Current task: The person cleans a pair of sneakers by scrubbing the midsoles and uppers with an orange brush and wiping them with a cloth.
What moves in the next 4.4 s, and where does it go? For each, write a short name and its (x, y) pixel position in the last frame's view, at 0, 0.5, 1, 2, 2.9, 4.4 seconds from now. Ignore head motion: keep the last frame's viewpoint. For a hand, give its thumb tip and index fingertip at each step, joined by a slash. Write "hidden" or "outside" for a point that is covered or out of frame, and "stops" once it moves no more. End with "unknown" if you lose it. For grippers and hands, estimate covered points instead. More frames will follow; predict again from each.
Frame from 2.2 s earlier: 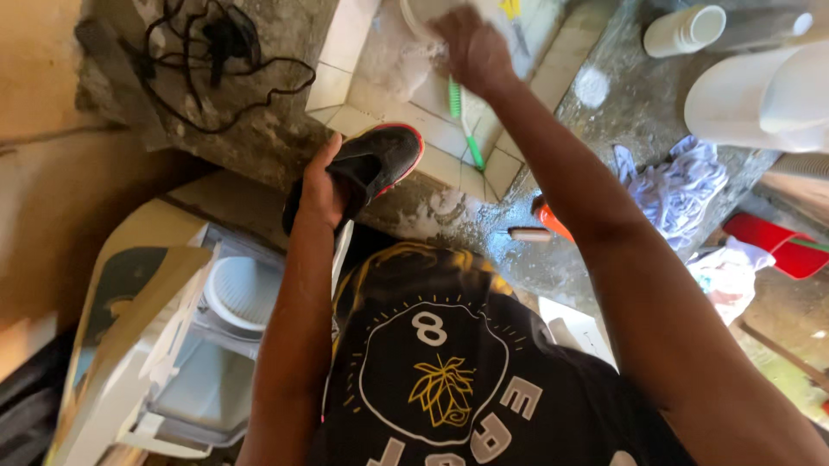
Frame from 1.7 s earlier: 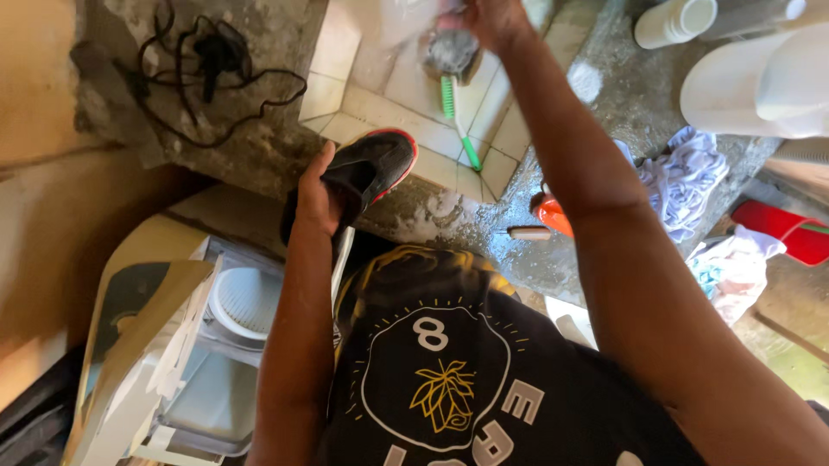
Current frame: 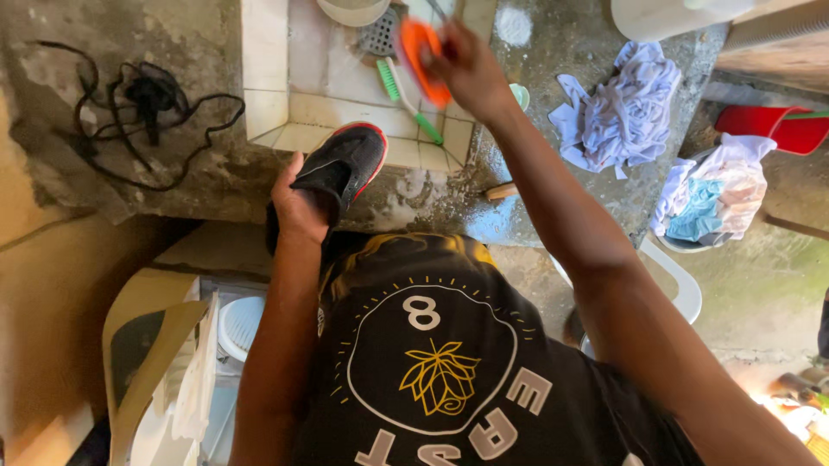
black sneaker with red and cream sole: (339, 168) (338, 164) (344, 164) (337, 137) (340, 163) (325, 141)
orange scrub brush: (422, 61) (352, 26) (339, 70) (313, 162) (454, 99) (347, 149)
left hand: (295, 155)/(331, 145) (295, 152)/(332, 142) (295, 151)/(332, 138) (267, 138)/(321, 118) (264, 143)/(341, 128) (262, 120)/(335, 103)
right hand: (427, 58)/(433, 54) (346, 24)/(365, 23) unknown

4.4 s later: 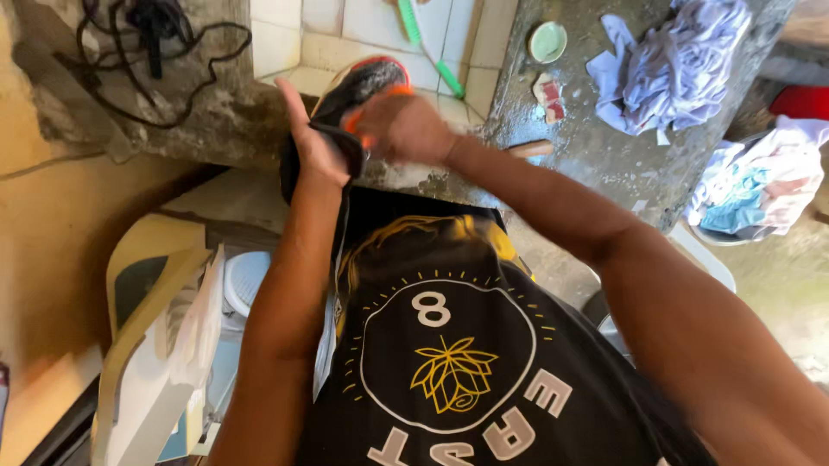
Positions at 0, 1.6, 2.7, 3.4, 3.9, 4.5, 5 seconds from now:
black sneaker with red and cream sole: (343, 110) (347, 154) (331, 163) (346, 170) (337, 162) (362, 137) (355, 118)
orange scrub brush: (367, 120) outside (349, 138) (374, 154) (364, 140) (386, 77) (380, 72)
left hand: (277, 81)/(357, 68) (332, 148)/(348, 120) (425, 173)/(428, 150) (438, 185)/(436, 164) (418, 179)/(411, 154) (325, 139)/(359, 108) (277, 118)/(347, 81)
right hand: (386, 146)/(357, 130) outside (366, 148)/(355, 140) (388, 167)/(370, 162) (379, 158)/(374, 138) (378, 107)/(382, 80) (381, 79)/(386, 47)

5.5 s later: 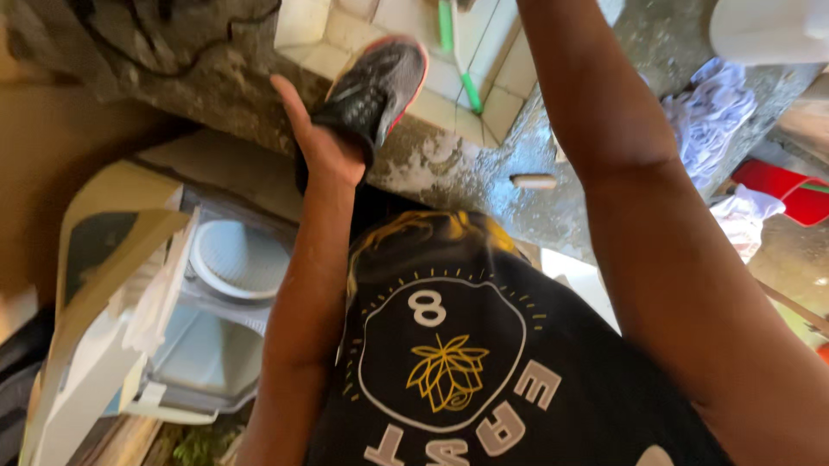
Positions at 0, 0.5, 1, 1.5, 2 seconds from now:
black sneaker with red and cream sole: (368, 98) (352, 110) (360, 96) (354, 98) (366, 96)
orange scrub brush: (380, 54) (368, 49) (410, 39) (403, 91) (588, 83)
left hand: (278, 85)/(362, 63) (270, 80)/(355, 63) (272, 66)/(365, 46) (283, 62)/(378, 50) (280, 63)/(358, 47)
right hand: (395, 28)/outside (394, 49)/(399, 16) (404, 75)/(407, 53) (410, 115)/(399, 104) (572, 99)/(594, 83)

